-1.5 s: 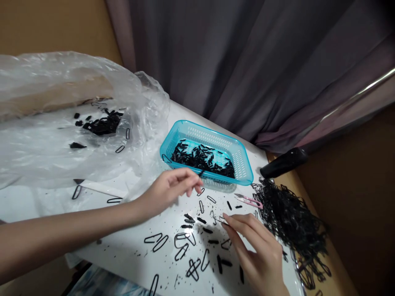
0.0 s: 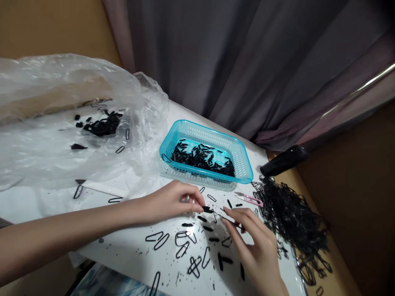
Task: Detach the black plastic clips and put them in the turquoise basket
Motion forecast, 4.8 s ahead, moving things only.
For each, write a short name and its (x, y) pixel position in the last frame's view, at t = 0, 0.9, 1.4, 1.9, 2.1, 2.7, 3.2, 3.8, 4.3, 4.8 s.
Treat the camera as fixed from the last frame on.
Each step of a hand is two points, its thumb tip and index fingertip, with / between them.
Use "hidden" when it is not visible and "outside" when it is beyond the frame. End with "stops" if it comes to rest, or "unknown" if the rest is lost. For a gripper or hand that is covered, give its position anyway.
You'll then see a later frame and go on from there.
small thread snips: (227, 218) (223, 216) (217, 215) stops
left hand: (204, 209)/(205, 208) (208, 206)/(205, 208) (208, 208)/(203, 212) (210, 211)/(203, 215) (211, 215)/(203, 218) (212, 212)/(204, 215) stops
right hand: (230, 223)/(223, 214) (227, 224)/(219, 212) (225, 223)/(217, 215) stops

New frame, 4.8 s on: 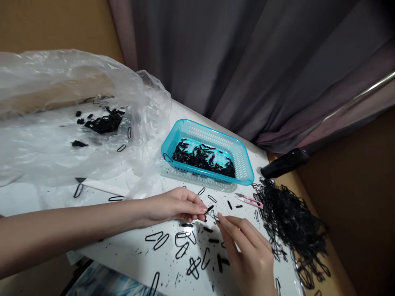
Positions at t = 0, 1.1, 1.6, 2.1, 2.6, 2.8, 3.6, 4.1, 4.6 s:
small thread snips: (216, 218) (216, 219) (214, 221) (219, 219) (217, 218) (215, 218) (212, 230) (219, 222) (219, 220)
black plastic clip: (209, 209) (210, 211) (209, 213) (209, 209) (208, 211) (208, 212) (205, 227) (209, 215) (209, 213)
left hand: (212, 213)/(204, 215) (211, 214)/(204, 217) (212, 216)/(203, 219) (210, 211)/(204, 214) (211, 213)/(202, 217) (211, 216)/(201, 218) (209, 225)/(201, 227) (211, 216)/(200, 220) (210, 215)/(200, 220)
right hand: (228, 230)/(217, 219) (227, 231)/(217, 220) (228, 235)/(214, 226) (231, 230)/(219, 219) (230, 230)/(217, 217) (231, 232)/(216, 218) (228, 237)/(212, 230) (233, 233)/(221, 224) (230, 230)/(219, 221)

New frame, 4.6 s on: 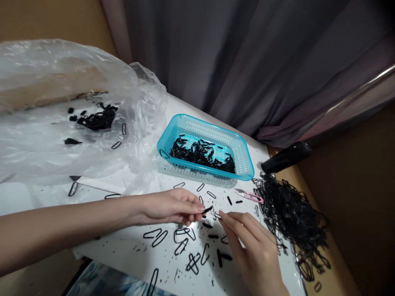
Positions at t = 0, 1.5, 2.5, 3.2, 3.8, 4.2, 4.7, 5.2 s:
small thread snips: (218, 216) (220, 216) (220, 221) (229, 224) (219, 217) (216, 218) (218, 219) (220, 221)
right hand: (229, 226)/(218, 216) (228, 225)/(218, 217) (224, 225)/(214, 224) (223, 225)/(220, 228) (229, 227)/(217, 218) (228, 228)/(215, 219) (227, 227)/(217, 217) (226, 227)/(216, 221)

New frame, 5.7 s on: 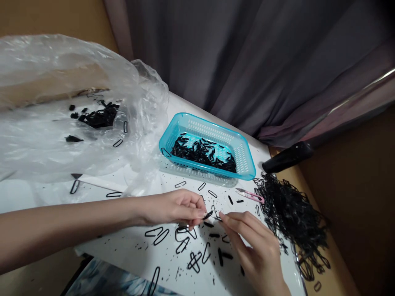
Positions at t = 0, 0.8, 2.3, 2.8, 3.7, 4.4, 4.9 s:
small thread snips: (220, 219) (220, 221) (219, 218) (222, 206) hidden (374, 188) (351, 182)
black plastic clip: hidden hidden (203, 208) (209, 198) (287, 110) (273, 136) (272, 142)
left hand: (212, 217)/(201, 220) (211, 218)/(202, 220) (197, 170)/(195, 172) (205, 203)/(205, 203) (308, 84)/(289, 119) (293, 133)/(311, 149) (282, 137)/(305, 147)
right hand: (230, 227)/(218, 220) (230, 230)/(217, 227) (216, 218)/(209, 216) (226, 211)/(218, 207) unknown

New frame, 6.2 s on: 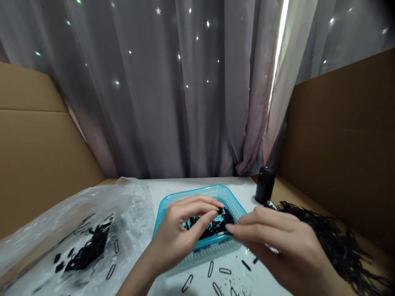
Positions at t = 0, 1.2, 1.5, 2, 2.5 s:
left hand: (214, 211)/(223, 219) (213, 213)/(220, 220) (216, 212)/(222, 219) (217, 215)/(224, 223) (221, 216)/(223, 230)
right hand: (240, 237)/(228, 239) (250, 220)/(235, 220) (253, 217)/(235, 217) (253, 219)/(237, 218) (253, 228)/(235, 219)

